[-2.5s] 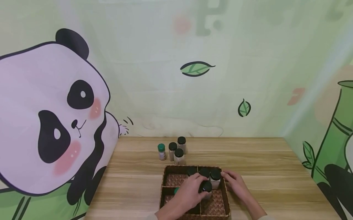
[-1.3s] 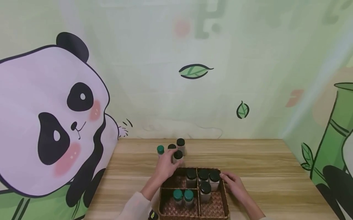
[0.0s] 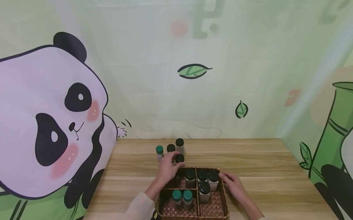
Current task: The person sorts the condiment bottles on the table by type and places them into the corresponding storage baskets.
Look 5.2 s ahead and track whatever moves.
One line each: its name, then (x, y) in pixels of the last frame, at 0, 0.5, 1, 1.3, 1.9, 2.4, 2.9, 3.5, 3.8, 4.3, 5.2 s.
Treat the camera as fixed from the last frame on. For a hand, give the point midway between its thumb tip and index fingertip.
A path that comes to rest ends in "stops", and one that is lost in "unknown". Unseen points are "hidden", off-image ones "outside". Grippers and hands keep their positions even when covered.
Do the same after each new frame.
black-capped jar of white seasoning: (180, 161) (179, 157) (193, 158) (207, 168) (218, 189) (217, 192) stops
left hand: (180, 154) (178, 148) (191, 147) (203, 155) (215, 175) (215, 180) (213, 182) (213, 183) (209, 179) (185, 154) (161, 145)

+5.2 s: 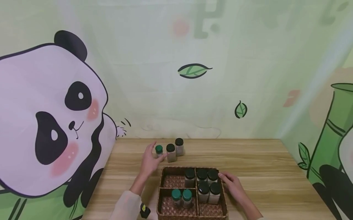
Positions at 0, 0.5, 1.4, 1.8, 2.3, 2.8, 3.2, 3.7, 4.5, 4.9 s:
green-capped spice bottle: (159, 152) (159, 153) (160, 158) (165, 160) (166, 178) (166, 190) (167, 197) stops
left hand: (160, 144) (161, 145) (161, 150) (166, 154) (168, 170) (169, 181) (170, 189) (169, 191) (172, 159) (170, 145)

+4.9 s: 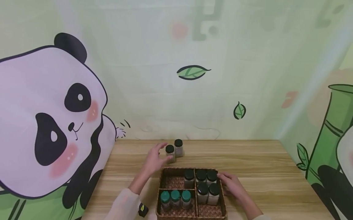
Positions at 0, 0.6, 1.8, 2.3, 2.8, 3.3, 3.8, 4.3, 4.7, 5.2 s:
black-capped jar of brown spice: (170, 153) (171, 153) (169, 152) (175, 159) (177, 172) (179, 178) stops
left hand: (169, 146) (171, 144) (169, 142) (176, 149) (178, 162) (180, 168) (180, 169) (180, 169) (180, 164) (179, 148)

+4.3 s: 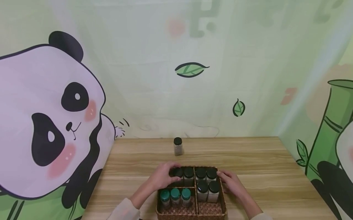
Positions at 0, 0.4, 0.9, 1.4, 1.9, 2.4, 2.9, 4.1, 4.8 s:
black-capped jar of gray spice: (178, 146) (178, 146) (178, 146) (178, 146) (178, 146) (179, 150) (180, 155) (167, 158) (167, 174)
left hand: (179, 167) (179, 163) (178, 146) (177, 140) (178, 139) (179, 141) (181, 147) (167, 149) (169, 163)

